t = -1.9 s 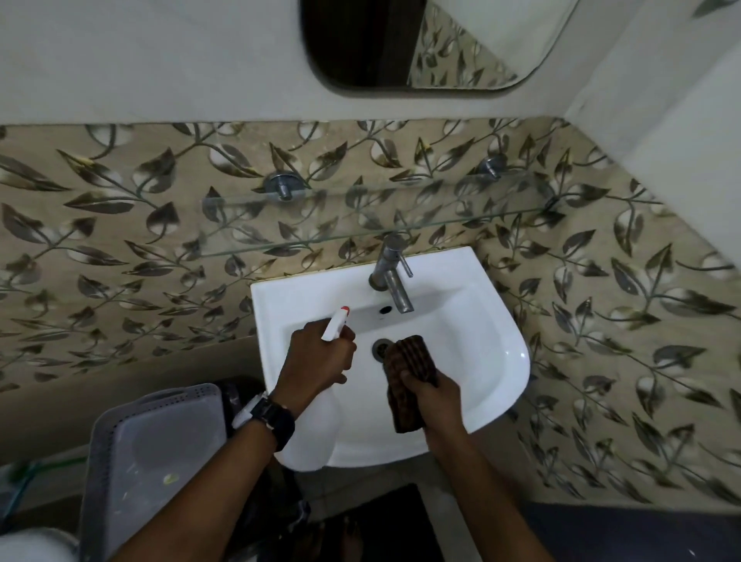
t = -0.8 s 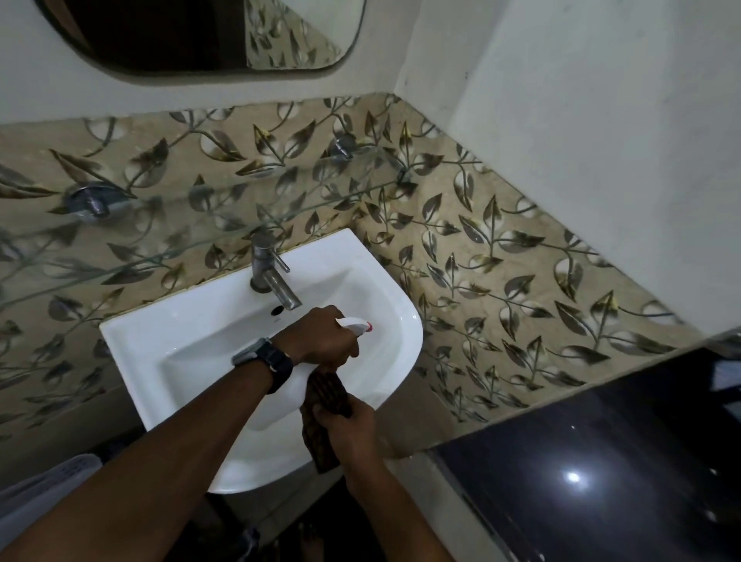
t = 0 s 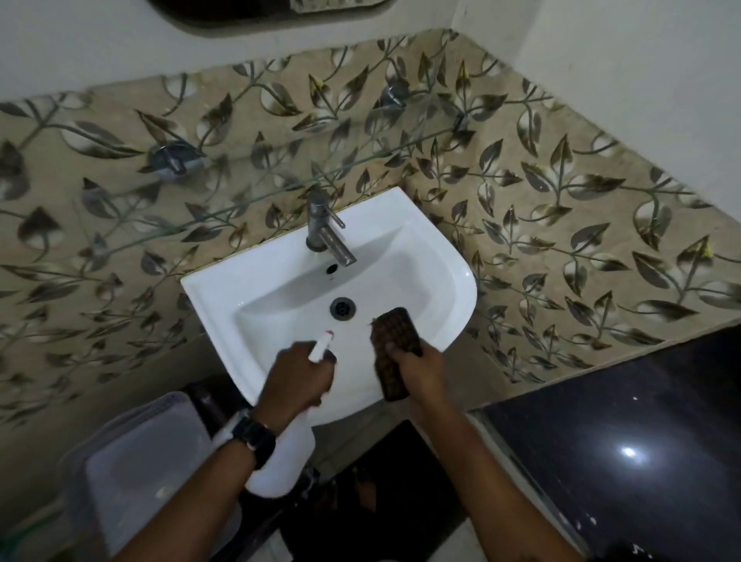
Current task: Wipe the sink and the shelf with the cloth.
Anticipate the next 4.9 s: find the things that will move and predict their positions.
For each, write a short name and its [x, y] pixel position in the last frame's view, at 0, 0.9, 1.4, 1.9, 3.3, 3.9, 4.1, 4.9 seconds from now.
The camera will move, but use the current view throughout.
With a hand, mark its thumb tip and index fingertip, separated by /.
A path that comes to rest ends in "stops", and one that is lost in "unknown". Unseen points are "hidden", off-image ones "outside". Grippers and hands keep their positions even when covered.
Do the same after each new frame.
white spray bottle with red nozzle: [289, 426] [313, 488] [269, 517] [243, 473] [166, 389] [172, 404] [177, 409] [222, 427]
brown checked cloth: [395, 350] [437, 285] [381, 295] [362, 310] [207, 287] [207, 288] [212, 299] [286, 394]
left hand: [324, 361]/[335, 368] [334, 425]/[336, 438] [280, 451]/[273, 463] [241, 407]/[253, 422] [168, 348]/[169, 324] [170, 360]/[184, 343] [173, 368]/[184, 360] [226, 384]/[237, 372]
right hand: [388, 350]/[391, 340] [428, 284]/[429, 274] [373, 295]/[371, 285] [353, 311]/[352, 305] [209, 312]/[205, 283] [201, 310]/[202, 289] [214, 318]/[212, 293] [276, 419]/[272, 397]

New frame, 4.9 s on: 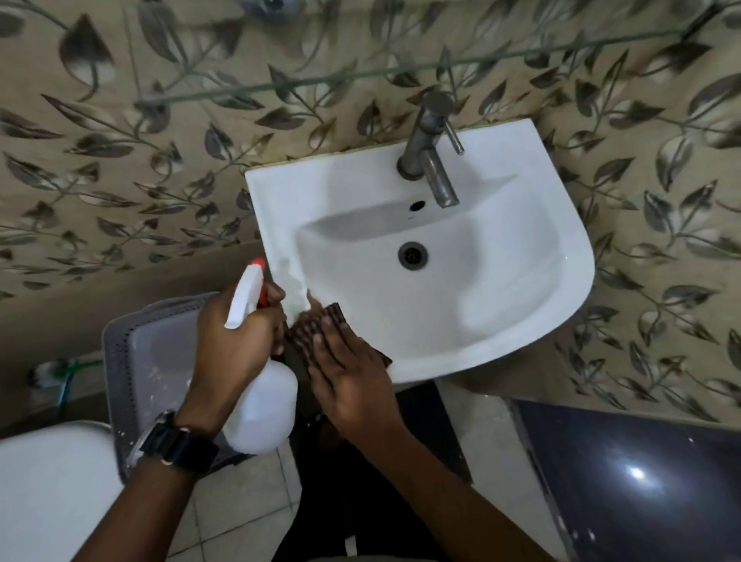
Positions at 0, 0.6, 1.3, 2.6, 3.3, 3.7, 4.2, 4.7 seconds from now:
white spray bottle with red nozzle: [257, 365] [333, 378] [415, 374] [423, 320] [431, 315] [419, 306] [433, 303] [447, 313]
brown checked cloth: [332, 338] [403, 357] [517, 317] [529, 166] [449, 148] [453, 147] [479, 139] [528, 140]
left hand: [271, 316]/[287, 305] [351, 330]/[366, 320] [433, 330]/[454, 320] [438, 278]/[450, 272] [444, 288]/[459, 274] [430, 281]/[443, 264] [445, 277]/[460, 261] [460, 282]/[477, 266]
right hand: [315, 364]/[316, 337] [408, 384]/[401, 356] [516, 340]/[515, 318] [531, 188]/[539, 164] [438, 170]/[438, 144] [447, 168]/[451, 148] [472, 154]/[482, 138] [528, 157]/[536, 133]

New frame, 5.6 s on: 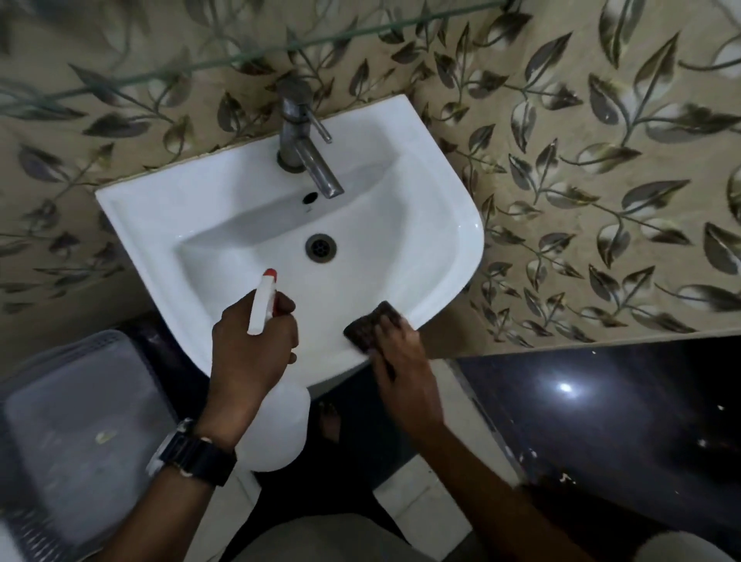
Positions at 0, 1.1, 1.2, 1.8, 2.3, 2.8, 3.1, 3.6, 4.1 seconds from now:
white spray bottle with red nozzle: [270, 382] [69, 383] [78, 385] [88, 384] [82, 383] [9, 499] [13, 530] [59, 516] [77, 499]
brown checked cloth: [375, 329] [129, 204] [133, 203] [248, 157] [219, 240] [53, 360] [50, 405] [52, 413] [50, 415]
left hand: [286, 320]/[294, 312] [74, 313]/[80, 287] [75, 320]/[83, 298] [97, 313]/[96, 323] [76, 313]/[96, 293] outside outside [19, 496]/[14, 517] [75, 464]/[35, 499]
right hand: [375, 353]/[379, 328] [124, 231]/[138, 204] [148, 243]/[154, 218] [256, 170]/[261, 164] [216, 225]/[211, 217] [33, 343]/[34, 351] [40, 409]/[32, 406] [87, 413]/[63, 409] [85, 411]/[76, 404]

